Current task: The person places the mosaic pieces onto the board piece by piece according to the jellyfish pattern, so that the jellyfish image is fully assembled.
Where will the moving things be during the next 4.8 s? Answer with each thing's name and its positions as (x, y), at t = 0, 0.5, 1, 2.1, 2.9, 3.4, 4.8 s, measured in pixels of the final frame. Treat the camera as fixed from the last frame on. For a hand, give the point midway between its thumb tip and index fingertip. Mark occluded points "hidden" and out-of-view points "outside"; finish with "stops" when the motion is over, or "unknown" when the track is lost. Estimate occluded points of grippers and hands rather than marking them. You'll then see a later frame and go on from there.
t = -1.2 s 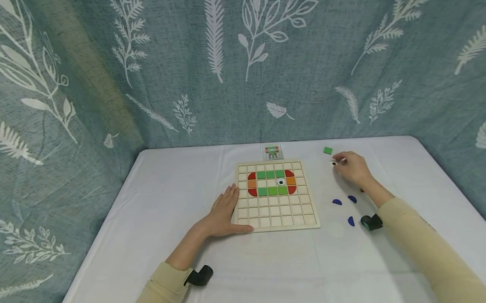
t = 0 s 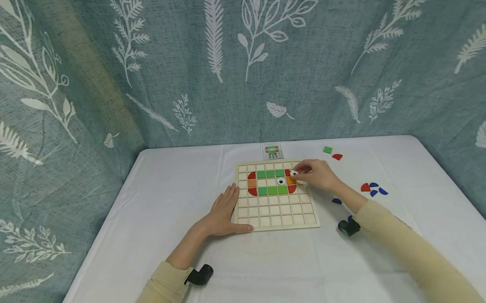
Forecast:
white eye piece: (294, 173) (262, 183) stops
green square piece: (327, 150) (327, 150) (327, 150) (326, 151) (279, 193) (273, 200) (274, 200)
red quarter-circle piece: (337, 157) (337, 157) (337, 157) (337, 157) (337, 157) (337, 157) (333, 169)
right hand: (282, 173) (251, 183) (257, 175) (318, 151) (272, 193) (266, 201) (318, 171)

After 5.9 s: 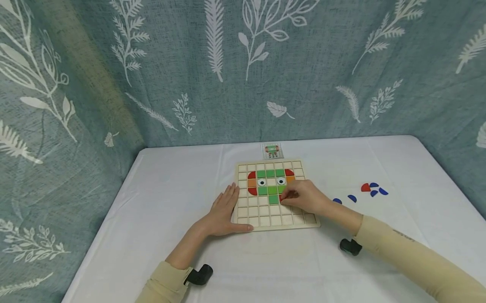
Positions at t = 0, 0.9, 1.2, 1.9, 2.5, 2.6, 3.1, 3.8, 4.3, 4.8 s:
red quarter-circle piece: (365, 188) (366, 187) (363, 187) (306, 192) (263, 201) stops
right hand: (270, 200) (348, 186) (350, 185) (296, 192) (254, 202) (253, 202) (274, 190) (324, 201) (320, 205) (319, 206)

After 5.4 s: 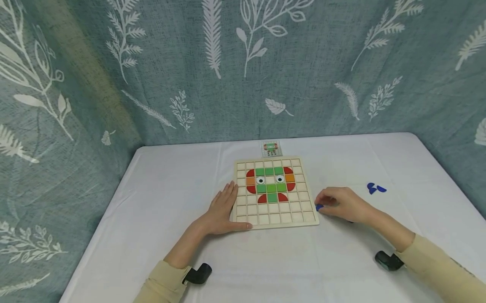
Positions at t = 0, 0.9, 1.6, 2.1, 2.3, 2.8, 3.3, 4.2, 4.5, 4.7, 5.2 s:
blue semicircle piece: (319, 207) (327, 203) (289, 203) (283, 205) stops
blue semicircle piece: (351, 196) (351, 196) (351, 196) (351, 196) (351, 196) (350, 194) (344, 196) (298, 210) (288, 215) stops
right hand: (306, 206) (313, 204) (275, 204) (270, 207) (272, 204) (332, 193) (329, 195) (284, 210) (274, 215) (274, 215) (289, 210)

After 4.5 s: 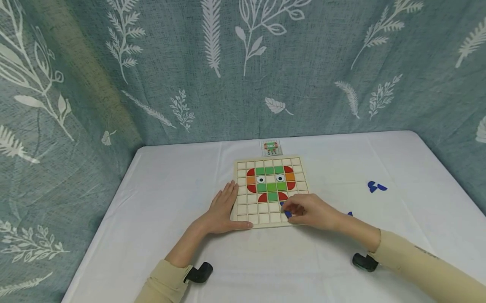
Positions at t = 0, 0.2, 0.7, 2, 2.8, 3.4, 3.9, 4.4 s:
blue semicircle piece: (350, 214) (350, 214) hidden (352, 219) (282, 207) (274, 205) stops
right hand: (275, 215) (274, 214) (289, 209) (333, 218) (267, 208) (259, 206) (263, 202) (340, 186)

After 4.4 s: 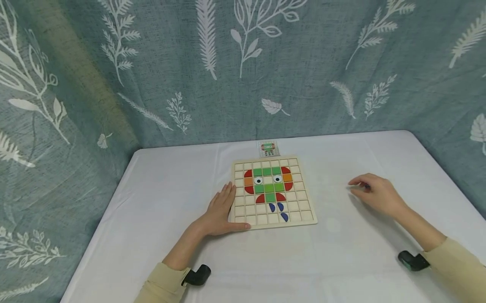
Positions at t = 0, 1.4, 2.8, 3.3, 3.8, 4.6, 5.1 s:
blue semicircle piece: hidden (342, 192) (273, 216) stops
blue semicircle piece: (378, 187) (378, 187) (378, 187) (378, 187) (341, 200) (292, 202) (261, 208)
right hand: (337, 186) (325, 192) (261, 215) (313, 198) (326, 199) (279, 202) (248, 208)

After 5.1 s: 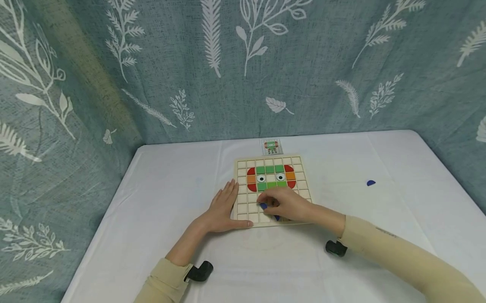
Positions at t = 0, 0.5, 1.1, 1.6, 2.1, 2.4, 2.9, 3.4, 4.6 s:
blue semicircle piece: (371, 183) (371, 183) (371, 183) (371, 183) (365, 185) (361, 187) (321, 193) (273, 213) (263, 217)
right hand: (251, 206) (248, 206) (284, 190) (353, 181) (344, 182) (345, 186) (307, 191) (260, 213) (279, 184)

